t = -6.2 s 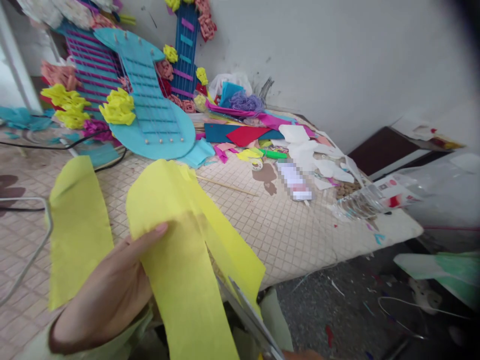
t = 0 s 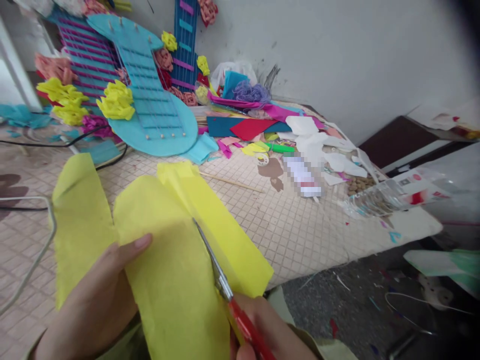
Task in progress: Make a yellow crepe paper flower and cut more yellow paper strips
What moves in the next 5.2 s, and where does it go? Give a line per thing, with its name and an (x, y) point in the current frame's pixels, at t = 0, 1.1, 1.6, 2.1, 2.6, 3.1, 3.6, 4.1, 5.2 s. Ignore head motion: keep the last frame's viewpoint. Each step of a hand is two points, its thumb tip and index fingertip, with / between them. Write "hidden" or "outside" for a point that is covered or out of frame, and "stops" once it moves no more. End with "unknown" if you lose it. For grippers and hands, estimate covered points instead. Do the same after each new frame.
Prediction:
red-handled scissors: (226, 290) (225, 287) (222, 286) (220, 285) (217, 279) (216, 279) (216, 278) (214, 281) (218, 288)
large yellow crepe paper sheet: (186, 260) (186, 256) (183, 248) (183, 255) (184, 253) (184, 252) (184, 252) (181, 254) (176, 259)
left hand: (154, 239)/(160, 231) (156, 236)/(168, 228) (160, 217)/(166, 202) (157, 225)/(162, 208) (164, 232)/(173, 217) (162, 231)/(172, 216) (160, 230)/(171, 210) (156, 230)/(165, 209) (153, 227)/(160, 207)
right hand: (227, 355)/(225, 347) (231, 294)/(215, 341) unknown

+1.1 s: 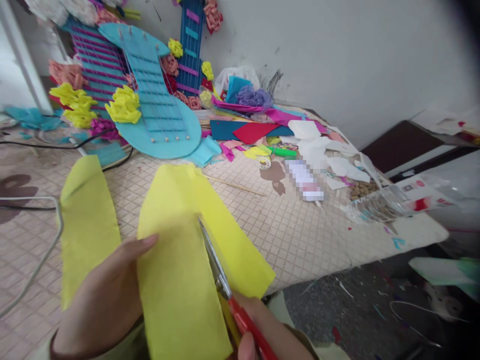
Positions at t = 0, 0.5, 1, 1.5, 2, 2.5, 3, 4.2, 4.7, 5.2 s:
red-handled scissors: (227, 290) (224, 289) (221, 288) (218, 282) (218, 282) (217, 281) (216, 283) (220, 291) stops
large yellow crepe paper sheet: (189, 258) (186, 250) (185, 257) (187, 255) (187, 254) (187, 254) (184, 256) (179, 261) stops
left hand: (160, 238)/(171, 229) (165, 220)/(170, 205) (161, 227)/(166, 210) (168, 234)/(176, 219) (167, 232)/(176, 218) (164, 232)/(174, 212) (160, 231)/(169, 211) (158, 229)/(164, 209) (156, 237)/(158, 214) (154, 242)/(162, 219)

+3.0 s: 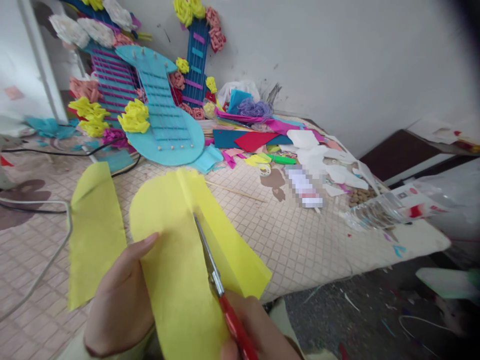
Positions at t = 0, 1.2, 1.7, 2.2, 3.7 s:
left hand: (167, 233)/(174, 215) (166, 230)/(170, 213) (163, 238)/(164, 217) (162, 243)/(168, 223) (156, 226)/(158, 208)
right hand: outside/(205, 340) (201, 358)/(210, 335) unknown

